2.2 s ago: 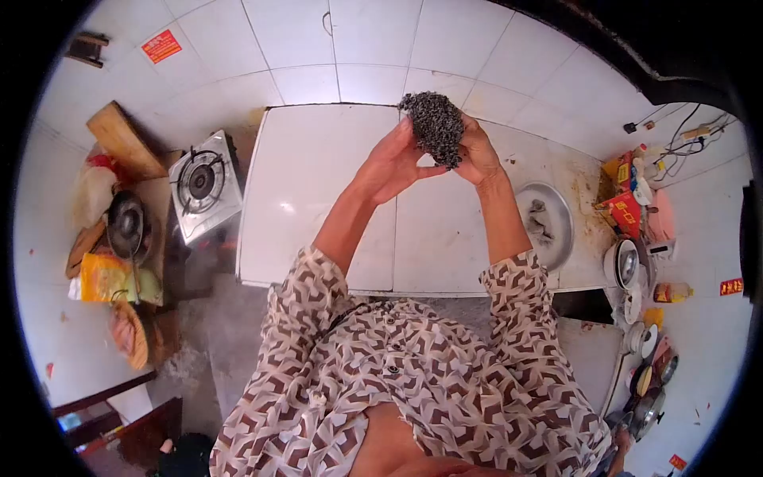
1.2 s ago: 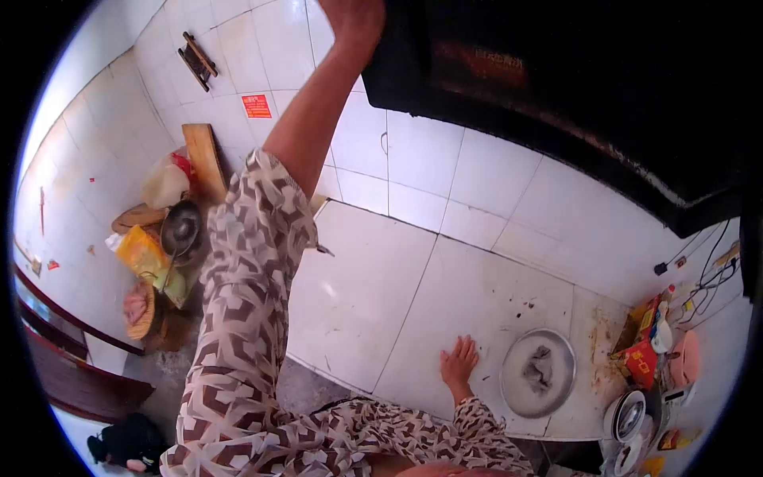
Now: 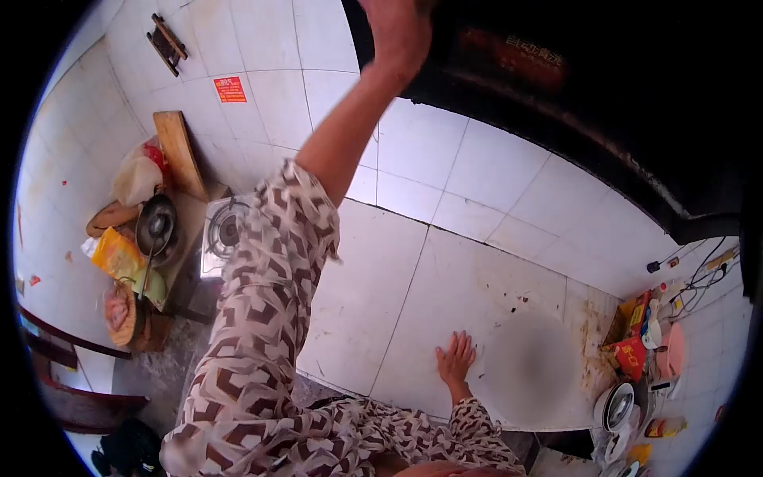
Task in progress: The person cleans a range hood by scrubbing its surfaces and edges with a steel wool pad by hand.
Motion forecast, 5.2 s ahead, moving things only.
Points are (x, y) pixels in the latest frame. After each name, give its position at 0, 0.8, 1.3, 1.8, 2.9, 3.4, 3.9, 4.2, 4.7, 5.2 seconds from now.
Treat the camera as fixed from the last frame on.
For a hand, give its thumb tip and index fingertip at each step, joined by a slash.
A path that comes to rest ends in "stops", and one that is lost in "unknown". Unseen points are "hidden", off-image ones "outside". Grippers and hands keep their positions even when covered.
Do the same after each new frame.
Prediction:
steel wool pad: (424, 5) (420, 27) (417, 40) (465, 87) (510, 101) (507, 93) (439, 232) (455, 327) (517, 377) (514, 363)
left hand: (416, 21)/(424, 7) (395, 5)/outside (402, 38)/(417, 20) (447, 94)/(466, 76) (492, 108)/(517, 91) (505, 112)/(517, 91) (440, 218)/(443, 223) (456, 321)/(462, 323) (411, 351)/(414, 350) (374, 359)/(378, 358)
right hand: (438, 352)/(456, 335) (437, 351)/(455, 335) (438, 350)/(456, 334) (440, 349)/(458, 333) (439, 347)/(456, 332) (438, 347)/(456, 331) (441, 330)/(454, 318) (443, 334)/(462, 316) (518, 380)/(516, 377) (512, 366)/(521, 362)

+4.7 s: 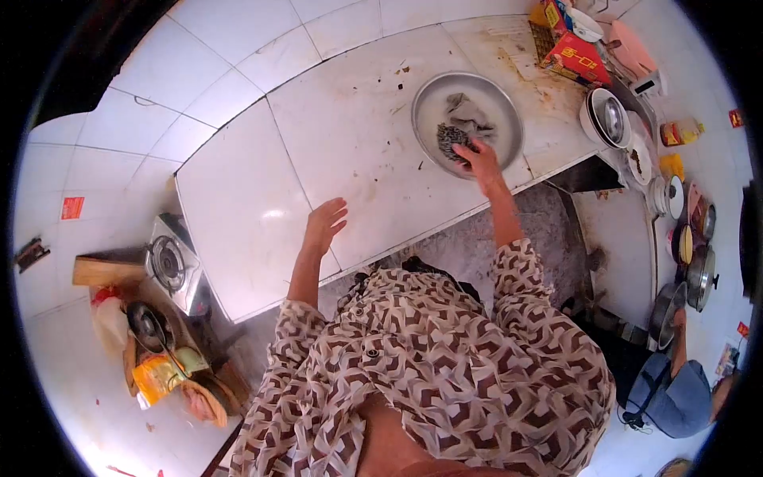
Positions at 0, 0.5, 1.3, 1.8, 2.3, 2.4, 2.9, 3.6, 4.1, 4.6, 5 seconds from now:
steel wool pad: (454, 143) (446, 132) (450, 119) outside hidden hidden hidden hidden hidden hidden hidden
left hand: (332, 203)/(339, 199) (318, 237)/(324, 232) (305, 245)/(284, 240) (326, 245)/(279, 236) (330, 245)/(282, 235) (333, 244)/(284, 235) (328, 251)/(288, 237) (280, 259)/(246, 262) unknown
right hand: (456, 146)/(456, 144) (445, 137)/(453, 126) (454, 121)/(461, 110) unknown

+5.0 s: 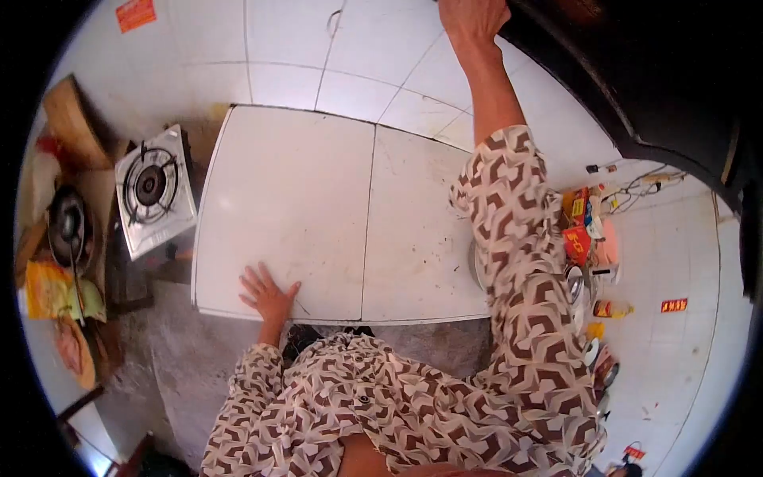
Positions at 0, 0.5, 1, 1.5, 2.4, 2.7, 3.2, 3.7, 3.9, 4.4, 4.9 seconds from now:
steel wool pad: hidden (518, 7) (570, 52) (602, 88) (615, 104) (619, 114) (620, 110) (607, 102) (620, 117) (618, 117) (604, 93)
right hand: outside (493, 4)/outside (541, 49)/(548, 38) (577, 80)/(586, 76) (597, 98)/(605, 93) (602, 105)/(608, 101) (593, 96)/(597, 92) (598, 102)/(599, 99) (599, 103)/(599, 106) (615, 121)/(621, 109) (605, 108)/(607, 96)

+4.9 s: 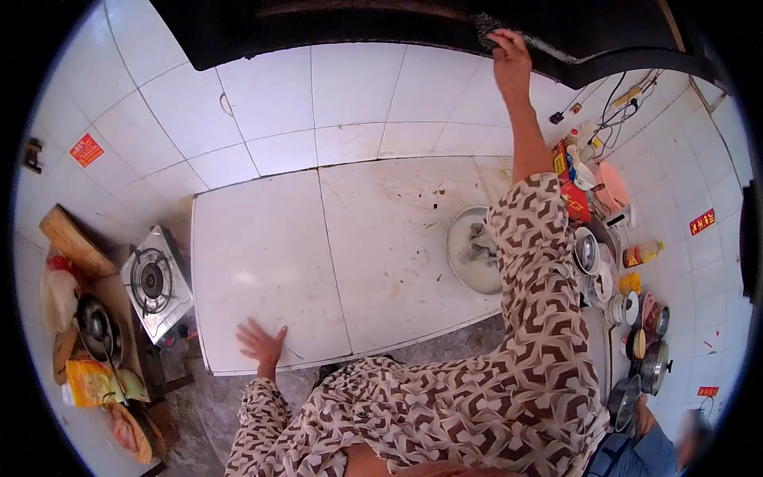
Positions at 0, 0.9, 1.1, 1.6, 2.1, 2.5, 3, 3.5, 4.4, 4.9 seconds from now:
steel wool pad: (488, 31) (518, 39) (470, 20) hidden hidden hidden hidden hidden hidden (365, 49)
right hand: (499, 46)/(493, 32) (511, 47)/(512, 31) (461, 31)/(455, 12) (406, 17)/(398, 6) (421, 22)/(408, 6) (519, 49)/(516, 32) (492, 37)/(487, 24) (387, 17)/(380, 5) (363, 16)/(352, 4) (383, 56)/(377, 36)

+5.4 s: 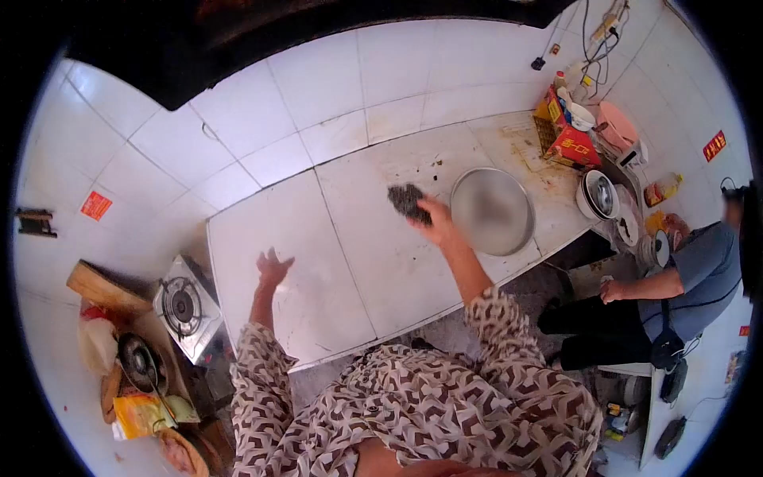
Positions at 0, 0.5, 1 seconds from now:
steel wool pad: (409, 203) (444, 275) (460, 272)
left hand: (293, 261)/(269, 246) (413, 37)/(412, 10) (408, 10)/outside
right hand: (417, 202)/(410, 192) (453, 278)/(446, 267) (468, 275)/(465, 264)

